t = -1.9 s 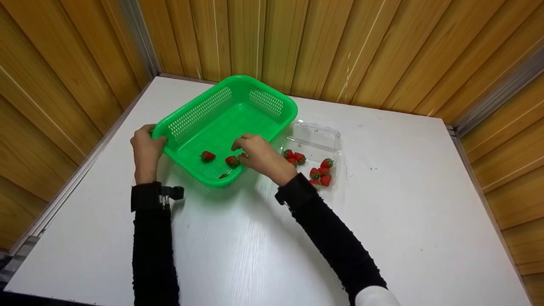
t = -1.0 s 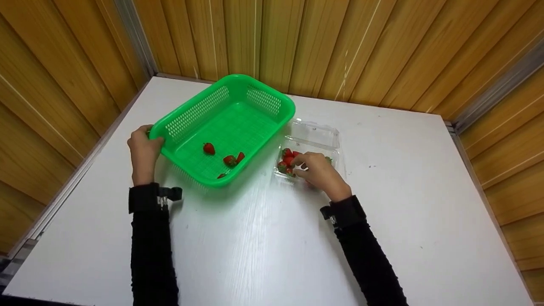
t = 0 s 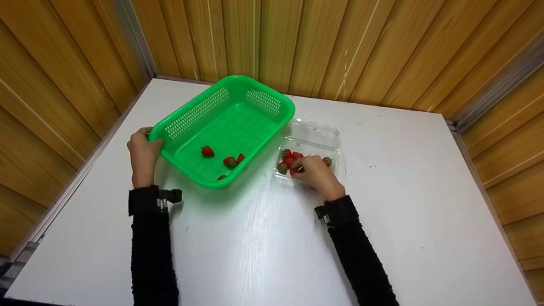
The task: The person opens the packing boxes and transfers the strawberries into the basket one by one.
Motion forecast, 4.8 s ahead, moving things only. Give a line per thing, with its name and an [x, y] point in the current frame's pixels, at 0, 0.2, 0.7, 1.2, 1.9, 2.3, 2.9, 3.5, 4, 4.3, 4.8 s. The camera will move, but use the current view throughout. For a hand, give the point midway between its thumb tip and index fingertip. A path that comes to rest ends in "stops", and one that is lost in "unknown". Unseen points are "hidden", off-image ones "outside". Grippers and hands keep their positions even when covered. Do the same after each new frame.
red strawberry: [296, 172] [297, 172] [298, 172] [297, 170] [298, 169] [304, 161] [300, 154] [291, 142] [267, 132] [251, 133] [237, 134]
right hand: [297, 176] [299, 177] [299, 177] [298, 176] [298, 174] [304, 167] [300, 158] [292, 147] [269, 137] [253, 139] [241, 143]

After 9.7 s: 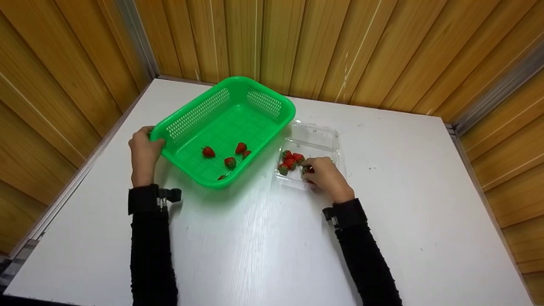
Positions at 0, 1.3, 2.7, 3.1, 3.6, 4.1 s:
red strawberry: [308, 169] [309, 163] [287, 160] [259, 153] [231, 149] [226, 151]
right hand: [307, 175] [308, 168] [286, 166] [259, 157] [233, 154] [229, 158]

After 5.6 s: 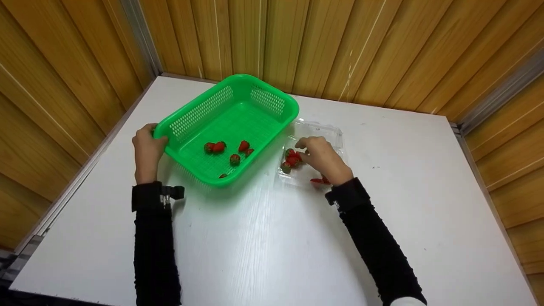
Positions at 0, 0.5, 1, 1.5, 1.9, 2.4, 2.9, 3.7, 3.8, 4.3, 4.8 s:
red strawberry: [301, 157] [303, 158] [306, 166] [306, 165] [305, 168] [306, 167] [308, 163] [312, 155] [312, 155] [309, 155] [281, 151]
right hand: [302, 154] [308, 164] [308, 167] [309, 169] [309, 171] [309, 172] [311, 168] [315, 159] [316, 159] [311, 160] [282, 155]

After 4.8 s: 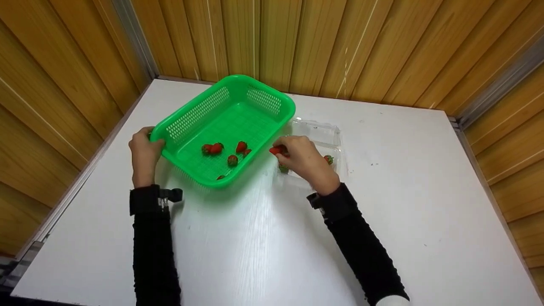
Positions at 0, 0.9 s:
red strawberry: [277, 150] [233, 139]
right hand: [279, 155] [236, 144]

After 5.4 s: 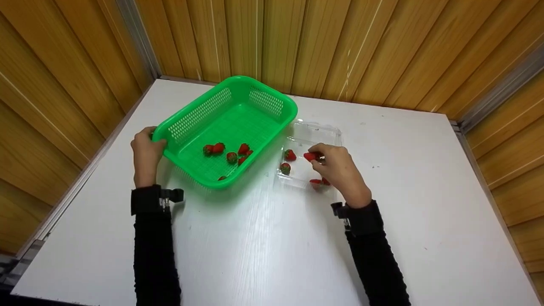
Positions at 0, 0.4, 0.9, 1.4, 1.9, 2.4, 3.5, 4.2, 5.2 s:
red strawberry: [310, 156] [309, 156] [277, 151] [242, 142] [230, 147] [228, 172] stops
red strawberry: [315, 181] [315, 181] [315, 181] [315, 181] [315, 181] [315, 181] [315, 181] [309, 174] [313, 165]
right hand: [315, 160] [313, 160] [281, 156] [246, 148] [232, 154] [232, 152] [315, 177] [311, 179] [315, 171]

